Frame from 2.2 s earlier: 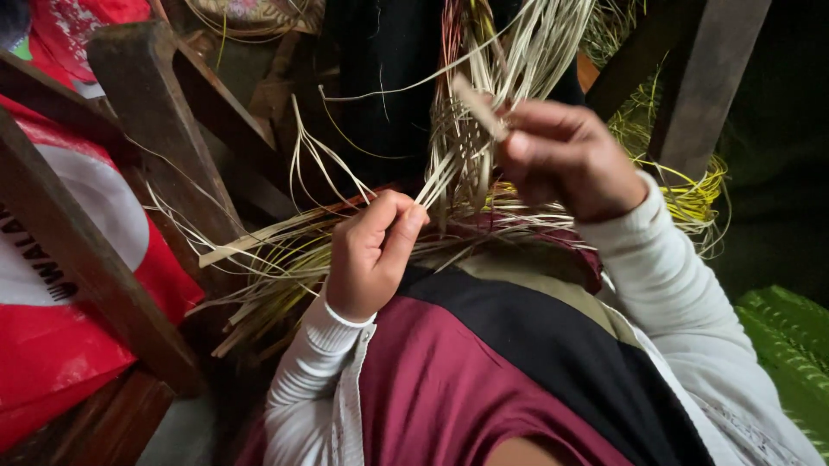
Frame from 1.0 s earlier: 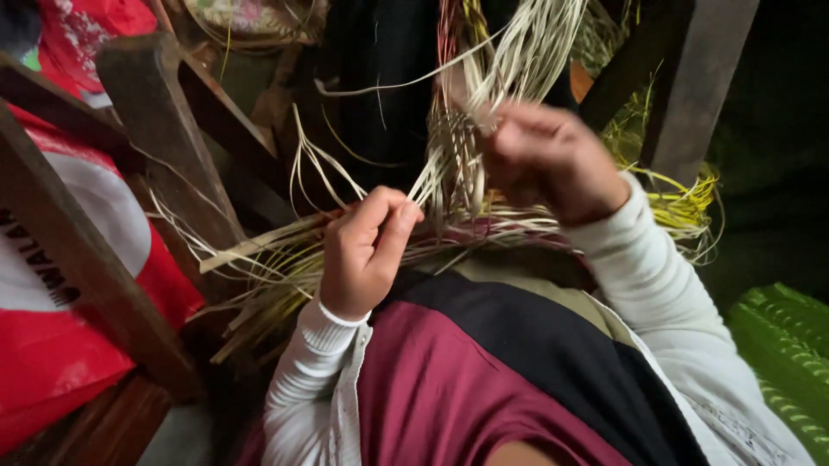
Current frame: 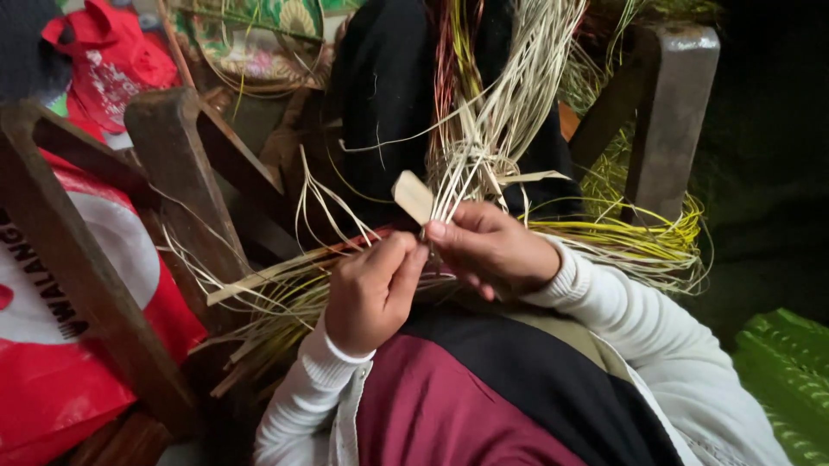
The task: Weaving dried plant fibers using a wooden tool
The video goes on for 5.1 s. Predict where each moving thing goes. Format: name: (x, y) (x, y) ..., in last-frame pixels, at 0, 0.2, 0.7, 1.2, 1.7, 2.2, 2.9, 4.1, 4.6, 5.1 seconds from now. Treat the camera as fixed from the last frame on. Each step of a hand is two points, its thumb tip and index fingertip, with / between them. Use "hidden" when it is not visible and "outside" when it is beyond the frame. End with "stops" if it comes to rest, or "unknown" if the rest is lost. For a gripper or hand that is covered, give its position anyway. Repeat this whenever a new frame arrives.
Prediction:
flat wooden scraper tool: (427, 212) (449, 201) (439, 172) (433, 184) (551, 143) (427, 205) (435, 193) (482, 213) (446, 217) (554, 110)
bunch of pale dried fiber strips: (443, 210) (424, 244) (415, 221) (447, 182) (438, 218) (442, 214) (449, 214) (393, 162) (433, 191) (446, 192)
left hand: (421, 251)/(418, 261) (397, 267)/(402, 278) (345, 257)/(330, 203) (429, 220)/(428, 230) (382, 256)/(387, 275) (418, 238)/(420, 256) (417, 240)/(419, 260) (372, 194)/(387, 210) (425, 211)/(426, 224) (411, 224)/(418, 238)
right hand: (431, 225)/(441, 252) (451, 203)/(464, 239) (438, 184)/(450, 213) (432, 198)/(437, 223) (551, 104)/(541, 179) (434, 232)/(440, 251) (449, 207)/(446, 231) (507, 200)/(452, 221) (474, 237)/(442, 210) (557, 137)/(539, 97)

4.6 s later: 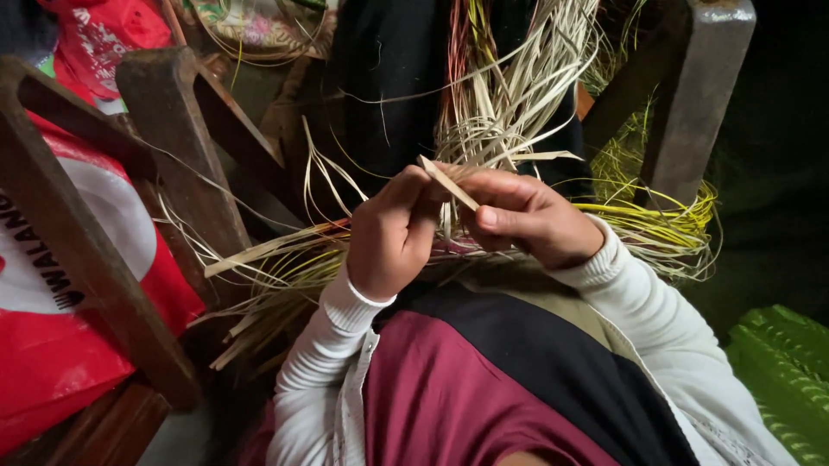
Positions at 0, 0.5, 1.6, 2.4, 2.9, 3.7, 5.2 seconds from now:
flat wooden scraper tool: (460, 194) (581, 81) (474, 189) (495, 161) (448, 177) (480, 166) (550, 179)
bunch of pale dried fiber strips: (447, 166) (462, 167) (429, 169) (443, 235) (467, 171) (469, 197) (456, 171)
left hand: (439, 187)/(439, 200) (424, 200)/(431, 215) (409, 197)/(422, 212) (345, 308)/(350, 295) (465, 225)/(430, 218) (455, 220)/(455, 236) (433, 193)/(452, 205)
right hand: (489, 215)/(455, 187) (584, 110)/(564, 68) (490, 198)/(481, 195) (499, 171)/(491, 190) (444, 194)/(442, 191) (506, 190)/(491, 159) (506, 216)/(503, 211)

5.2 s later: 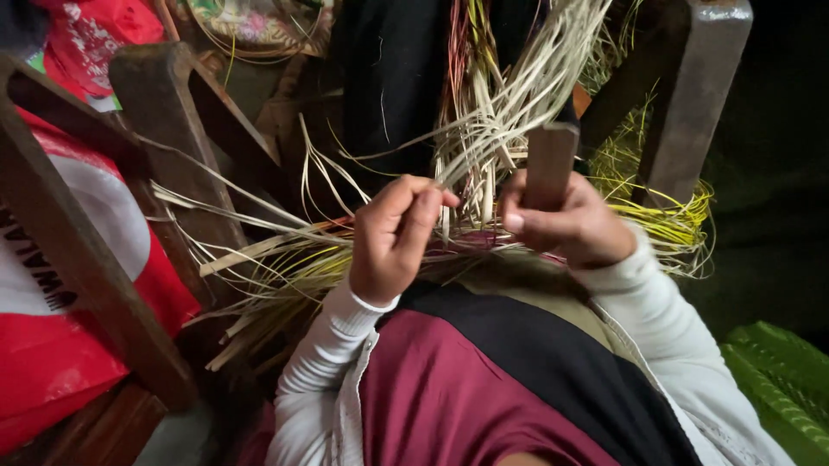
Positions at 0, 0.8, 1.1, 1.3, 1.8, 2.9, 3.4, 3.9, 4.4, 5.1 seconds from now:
flat wooden scraper tool: (549, 179) (586, 136) (597, 109) (557, 156) (465, 263) (499, 252) (573, 75) (474, 214) (444, 204) (457, 200)
bunch of pale dried fiber strips: (456, 171) (480, 180) (451, 182) (451, 208) (440, 234) (471, 205) (475, 206) (423, 167) (459, 196) (471, 207)
left hand: (432, 193)/(451, 205) (460, 199)/(468, 216) (420, 206)/(427, 226) (435, 219)/(419, 238) (438, 263)/(437, 253) (465, 233)/(466, 226) (449, 240)/(446, 255) (388, 188)/(411, 213) (436, 233)/(441, 248) (437, 228)/(441, 246)
right hand: (505, 216)/(502, 211) (507, 152)/(523, 151) (554, 143)/(538, 156) (527, 239)/(479, 206) (445, 250)/(462, 241) (468, 214)/(498, 227) (532, 75)/(556, 108) (478, 238)/(476, 223) (450, 222)/(444, 236) (463, 232)/(443, 195)

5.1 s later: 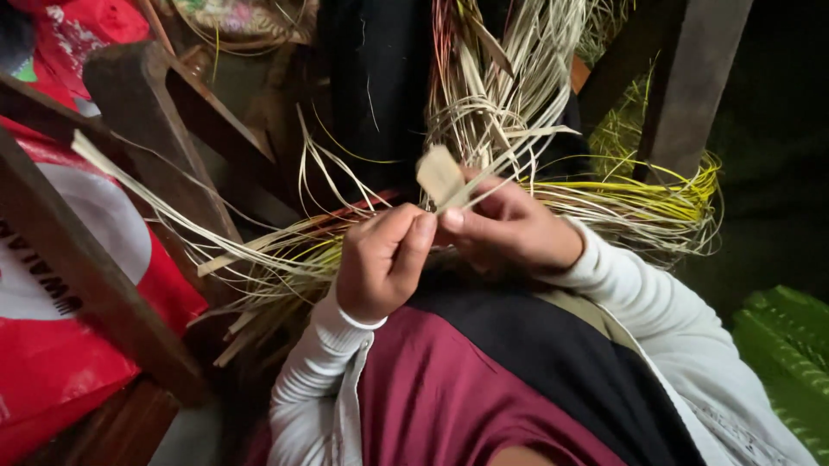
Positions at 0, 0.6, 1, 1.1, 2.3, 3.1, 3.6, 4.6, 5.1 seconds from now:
flat wooden scraper tool: (447, 190) (449, 192) (468, 191) (482, 181) (434, 200) (443, 190) (501, 158) (480, 151) (442, 196)
bunch of pale dried fiber strips: (460, 197) (465, 193) (450, 215) (454, 212) (464, 203) (475, 192) (430, 219) (435, 221) (453, 214)
left hand: (424, 222)/(430, 239) (442, 221)/(440, 229) (432, 224)/(440, 236) (419, 225)/(426, 236) (420, 224)/(424, 233) (440, 226)/(439, 236) (358, 258)/(363, 269) (383, 256)/(388, 255) (299, 323)/(295, 296)
right hand: (454, 223)/(433, 186) (458, 208)/(437, 209) (469, 184)/(459, 218) (490, 170)/(474, 200) (444, 225)/(425, 215) (448, 223)/(435, 210) (498, 149)/(495, 181) (484, 174)/(462, 168) (460, 222)/(447, 189)

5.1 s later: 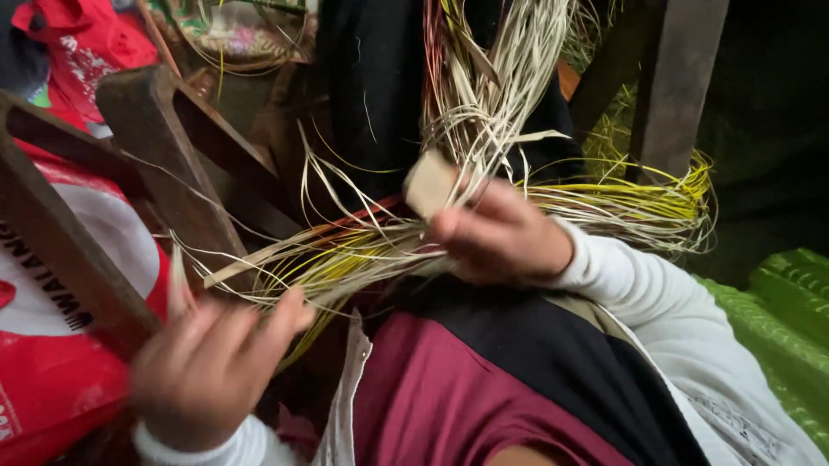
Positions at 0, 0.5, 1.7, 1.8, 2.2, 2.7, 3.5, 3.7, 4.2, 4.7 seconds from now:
flat wooden scraper tool: (437, 197) (522, 139) (494, 173) (571, 114) (461, 208) (519, 164) (492, 175) (583, 141) (529, 275) (477, 234)
bunch of pale dried fiber strips: (447, 214) (408, 227) (456, 224) (475, 204) (493, 205) (471, 193) (472, 219) (467, 175) (465, 217) (441, 225)
left hand: (301, 325)/(297, 298) (70, 435)/(75, 388) (425, 251)/(430, 263) (413, 253)/(417, 268) (455, 242)/(451, 254) (427, 222)/(434, 236) (435, 247)/(437, 256) (382, 228)/(394, 238) (424, 224)/(425, 214) (443, 249)/(457, 238)
right hand: (454, 222)/(441, 190) (515, 157)/(502, 150) (507, 174)/(503, 192) (572, 117)/(566, 143) (470, 223)/(454, 220) (531, 189)/(492, 165) (496, 187)/(485, 186) (569, 164)/(542, 120) (546, 301)/(466, 243) (444, 189)/(483, 223)

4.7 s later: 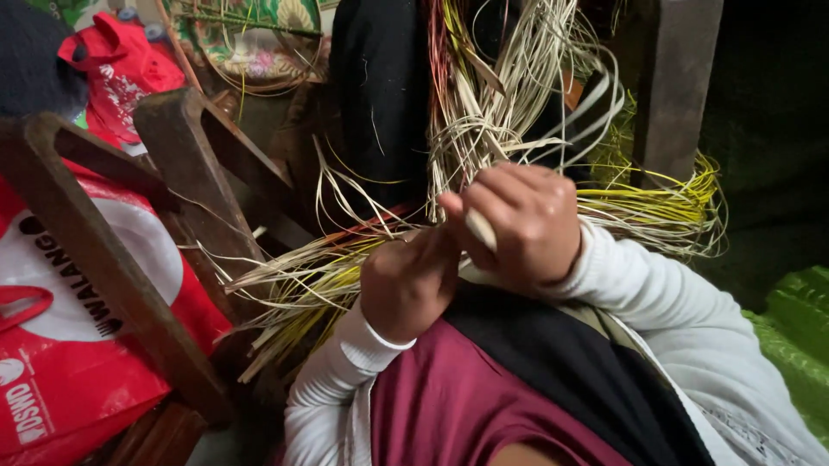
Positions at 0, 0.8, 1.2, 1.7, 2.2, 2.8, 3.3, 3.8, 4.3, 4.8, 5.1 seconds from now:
flat wooden scraper tool: (481, 229) (516, 275) (489, 230) (601, 103) (494, 258) (529, 105) (535, 216) (509, 280) (568, 63) (529, 184) (505, 259)
bunch of pale dried fiber strips: (447, 223) (438, 222) (443, 221) (449, 225) (459, 210) (478, 193) (452, 207) (439, 203) (496, 212) (446, 176) (484, 184)
left hand: (450, 247)/(463, 236) (444, 245)/(445, 243) (453, 242)/(457, 216) (399, 263)/(404, 265) (459, 245)/(461, 222) (459, 240)/(455, 258) (448, 237)/(459, 219) (451, 232)/(439, 222) (485, 257)/(472, 273) (430, 214)/(455, 238) (450, 232)/(481, 229)
right hand: (449, 186)/(487, 219) (458, 266)/(446, 230) (438, 216)/(481, 232) (535, 92)/(562, 112) (452, 238)/(489, 233) (475, 101)/(526, 137) (472, 214)/(476, 191) (451, 269)/(435, 213) (518, 48)/(551, 85) (517, 272)/(483, 215) (469, 280)/(453, 225)

